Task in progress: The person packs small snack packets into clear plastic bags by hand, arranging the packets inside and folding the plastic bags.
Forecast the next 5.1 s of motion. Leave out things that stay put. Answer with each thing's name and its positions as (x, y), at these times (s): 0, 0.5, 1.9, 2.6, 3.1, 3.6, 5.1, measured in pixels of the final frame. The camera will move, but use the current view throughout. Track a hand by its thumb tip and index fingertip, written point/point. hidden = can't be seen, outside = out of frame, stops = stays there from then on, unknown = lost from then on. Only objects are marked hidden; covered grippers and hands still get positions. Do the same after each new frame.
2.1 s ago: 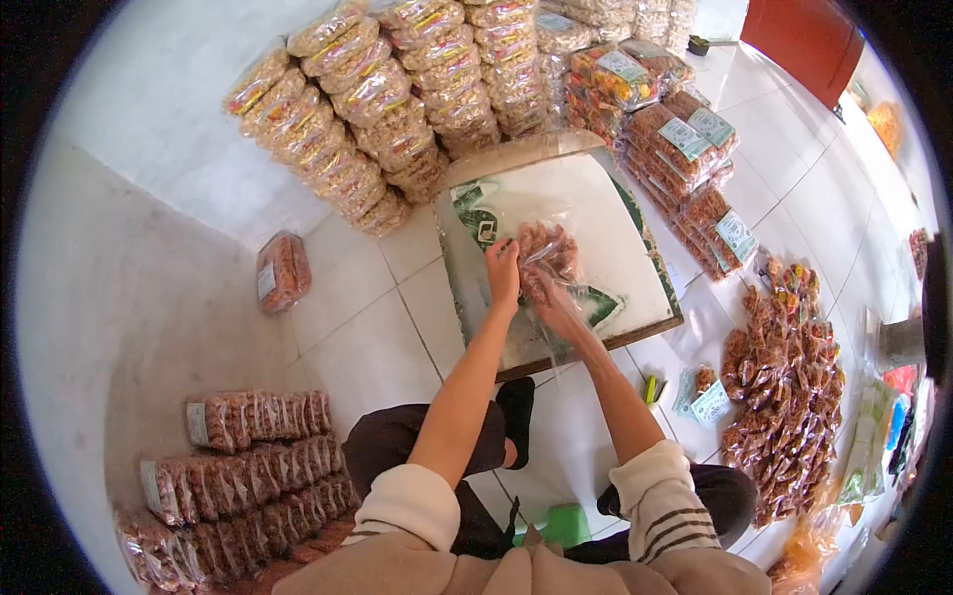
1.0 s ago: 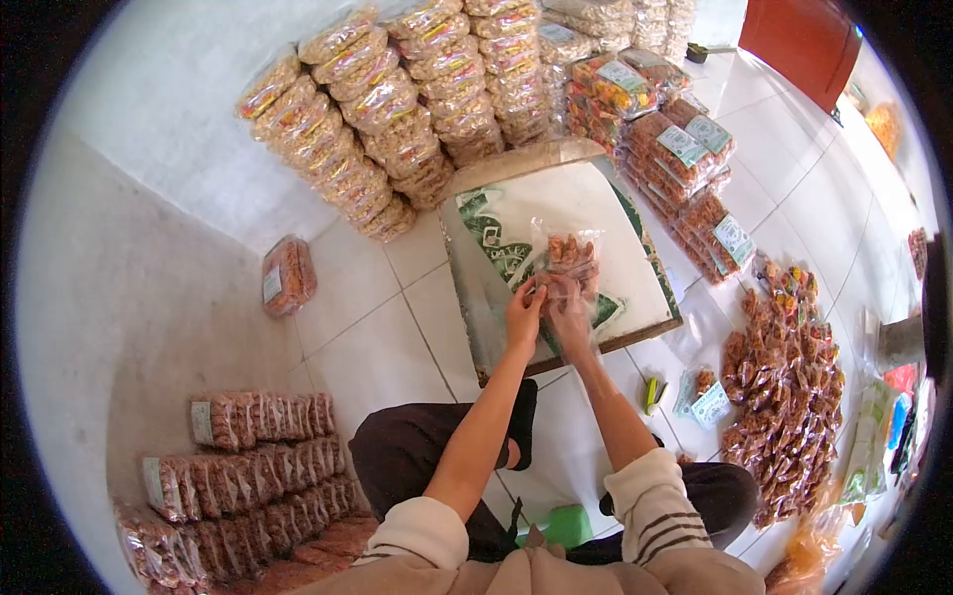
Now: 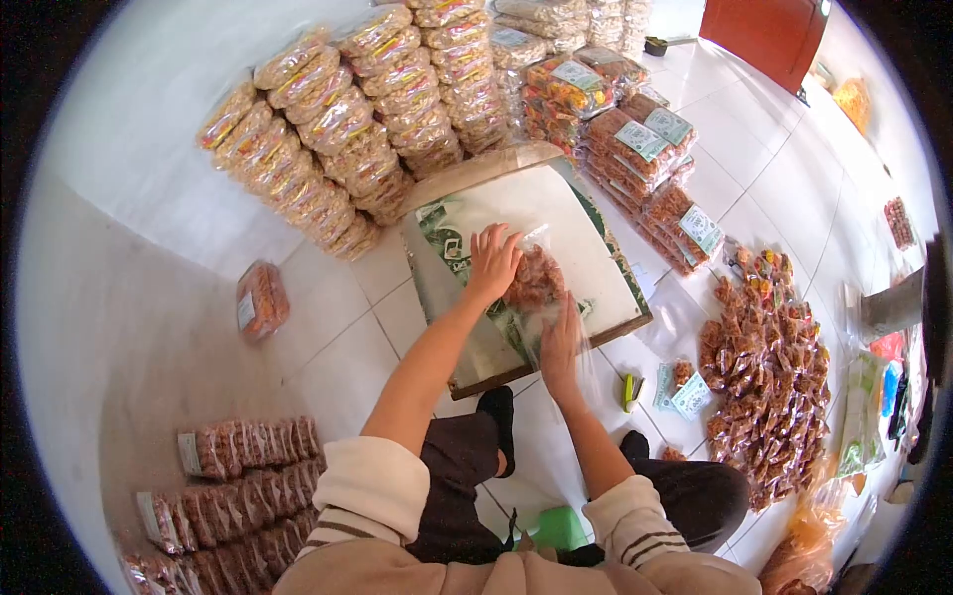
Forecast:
left hand: (518, 251)/(517, 232) (521, 242)/(524, 234) (521, 255)/(509, 234) (505, 261)/(501, 273) (509, 261)/(502, 272) (512, 266)/(502, 272) (518, 272)/(508, 271)
right hand: (552, 327)/(566, 293) (540, 284)/(547, 251) (532, 281)/(554, 261) (533, 316)/(536, 310) (526, 301)/(536, 281) (521, 292)/(528, 269) (529, 288)/(528, 280)

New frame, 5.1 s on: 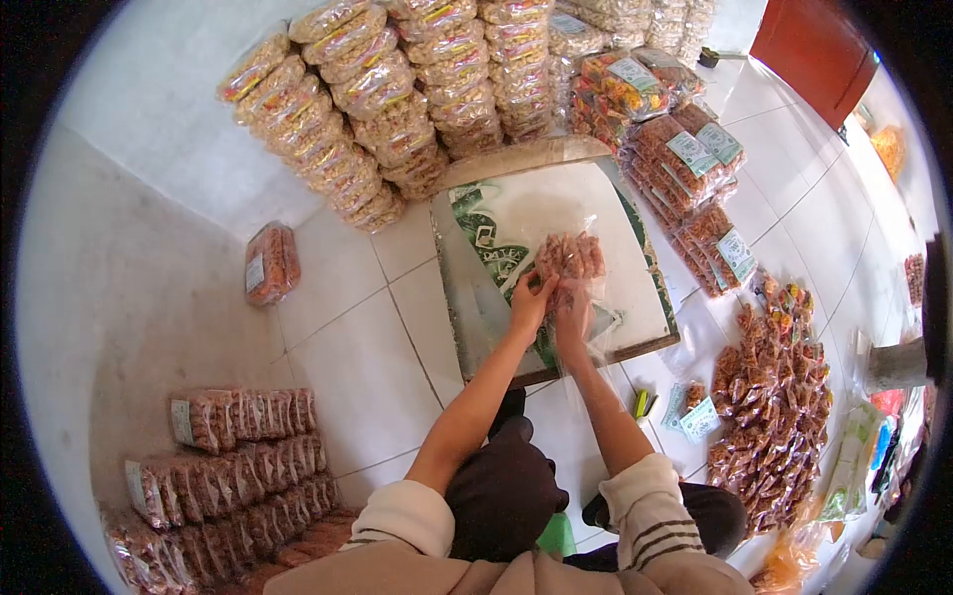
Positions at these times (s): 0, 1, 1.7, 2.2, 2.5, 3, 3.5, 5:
clear plastic bag of snack packets: (572, 268) (581, 266) (570, 252) (555, 247) stops
bunch of small brown snack packets: hidden hidden hidden (671, 491) (671, 491) (683, 496) (730, 495) (690, 372)
left hand: (555, 273)/(542, 269) (581, 276)/(580, 240) (576, 266)/(595, 251) (735, 451)/(744, 429) (728, 505)/(737, 492) (674, 503)/(697, 491) (729, 468)/(727, 456) (615, 400)/(597, 343)
right hand: (563, 291)/(563, 283) (577, 299)/(582, 272) (594, 363)/(589, 334) (760, 556)/(762, 551) (724, 563)/(728, 557) (678, 511)/(706, 503) (733, 504)/(735, 499) (690, 402)/(711, 375)

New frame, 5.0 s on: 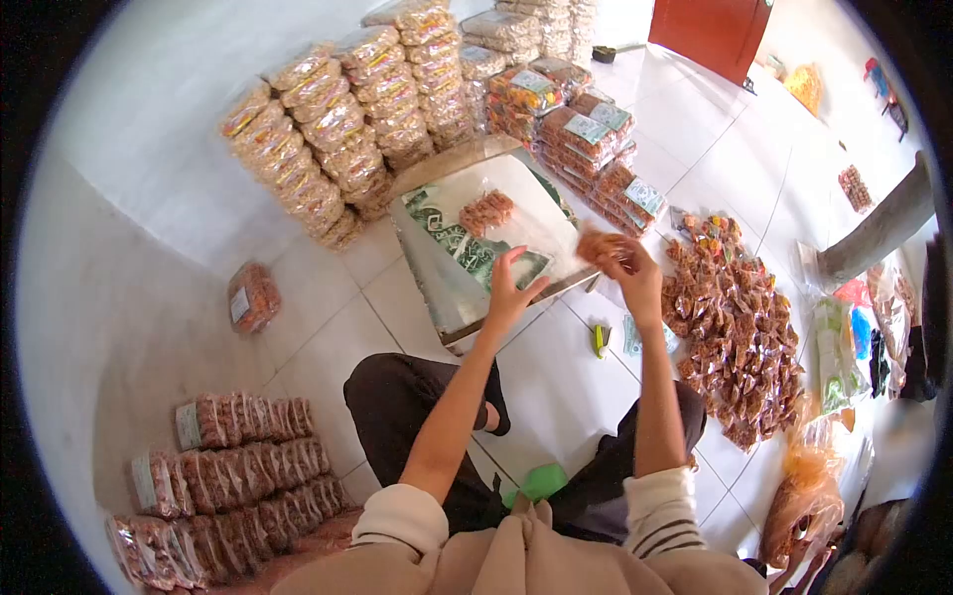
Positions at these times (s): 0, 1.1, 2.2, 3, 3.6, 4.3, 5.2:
bunch of small brown snack packets: (600, 248) (568, 304) (503, 270) (480, 259) (478, 238) hidden hidden
left hand: (552, 286)/(526, 251) (556, 294)/(550, 294) (488, 270)/(474, 271) (467, 241)/(456, 235) (472, 238)/(455, 224) (661, 252)/(656, 228) (683, 402)/(683, 388)
right hand: (603, 259)/(614, 240) (565, 306)/(579, 295) (501, 276)/(515, 262) (476, 277)/(477, 244) (478, 246)/(483, 227) (652, 358)/(650, 348) (695, 405)/(701, 403)

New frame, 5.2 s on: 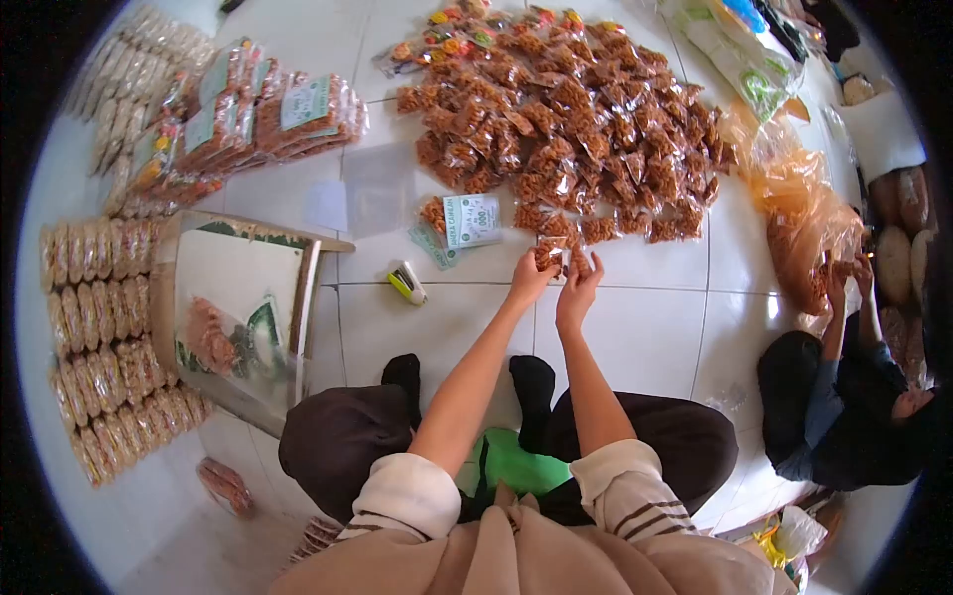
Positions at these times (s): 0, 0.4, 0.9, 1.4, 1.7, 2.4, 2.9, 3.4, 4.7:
clear plastic bag of snack packets: (213, 336) (213, 336) (213, 336) (213, 336) (213, 336) (213, 340) (217, 345) (217, 347) (250, 294)
bunch of small brown snack packets: (560, 257) (456, 278) (205, 516) (219, 462) (326, 428) (286, 425) (262, 380) (252, 389) (234, 374)
left hand: (556, 266)/(545, 247) (432, 232)/(433, 192) (195, 448)/(152, 400) (216, 405)/(186, 375) (305, 415)/(252, 392) (265, 405)/(255, 381) (267, 408)/(251, 388) (254, 407)/(227, 383) (234, 347)/(236, 339)
right hand: (573, 263)/(580, 253) (516, 208)/(485, 196) (226, 448)/(212, 387) (249, 426)/(223, 391) (333, 419)/(343, 391) (292, 415)/(297, 391) (274, 375)/(274, 358) (262, 378)/(248, 352) (259, 368)/(233, 347)

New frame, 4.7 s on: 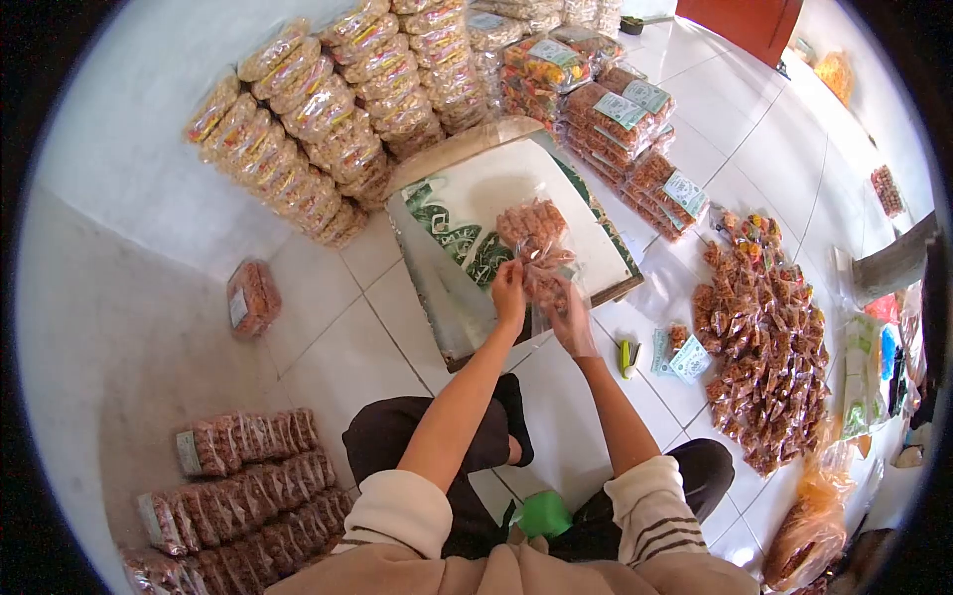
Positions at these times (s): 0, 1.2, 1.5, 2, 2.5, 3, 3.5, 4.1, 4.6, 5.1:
bunch of small brown snack packets: (549, 289) (539, 259) (543, 260) (550, 263) (553, 266) (557, 263) hidden hidden hidden hidden
small brown snack packet: (677, 338) (677, 338) (677, 338) (677, 338) (677, 338) (677, 338) (677, 338) (677, 338) (676, 332) (706, 303)
left hand: (520, 261)/(515, 257) (526, 266)/(510, 249) (525, 268)/(506, 249) (526, 264)/(512, 256) (527, 276)/(513, 258) (534, 289)/(525, 263) (545, 292)/(520, 271) (676, 350)/(671, 338) (672, 329)/(667, 325) (693, 309)/(701, 291)
right hand: (547, 303)/(555, 270) (538, 259)/(541, 248) (543, 266)/(550, 261) (540, 282)/(559, 264) (543, 288)/(563, 271) (540, 292)/(545, 274) (603, 391)/(592, 380) (707, 382)/(705, 371) (683, 334)/(688, 324) (716, 298)/(722, 290)

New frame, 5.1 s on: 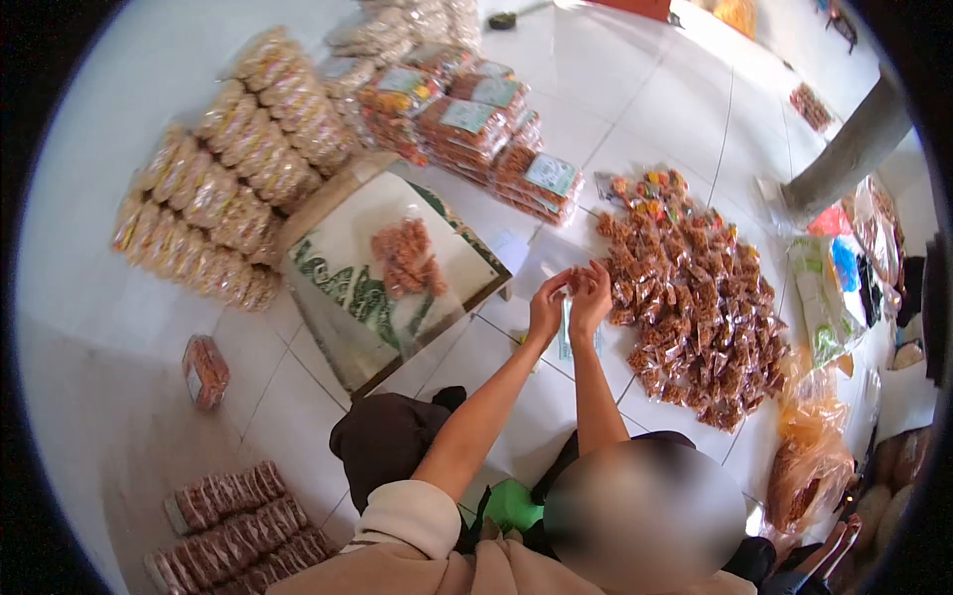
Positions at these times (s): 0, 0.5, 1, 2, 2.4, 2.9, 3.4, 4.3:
small brown snack packet: (576, 281) (474, 342) (480, 402) (455, 309) (445, 291) (446, 278) (439, 270) hidden
left hand: (565, 291)/(569, 270) (464, 327)/(463, 295) (435, 373)/(438, 337) (418, 277)/(422, 256) (417, 271)/(422, 254) (418, 267)/(424, 255) (414, 264)/(419, 249) (420, 260)/(415, 232)
right hand: (583, 274)/(590, 262) (464, 349)/(468, 328) (481, 406)/(488, 395) (452, 314)/(463, 300) (438, 292)/(448, 281) (438, 286)/(450, 274) (443, 288)/(444, 264) (443, 273)/(446, 274)

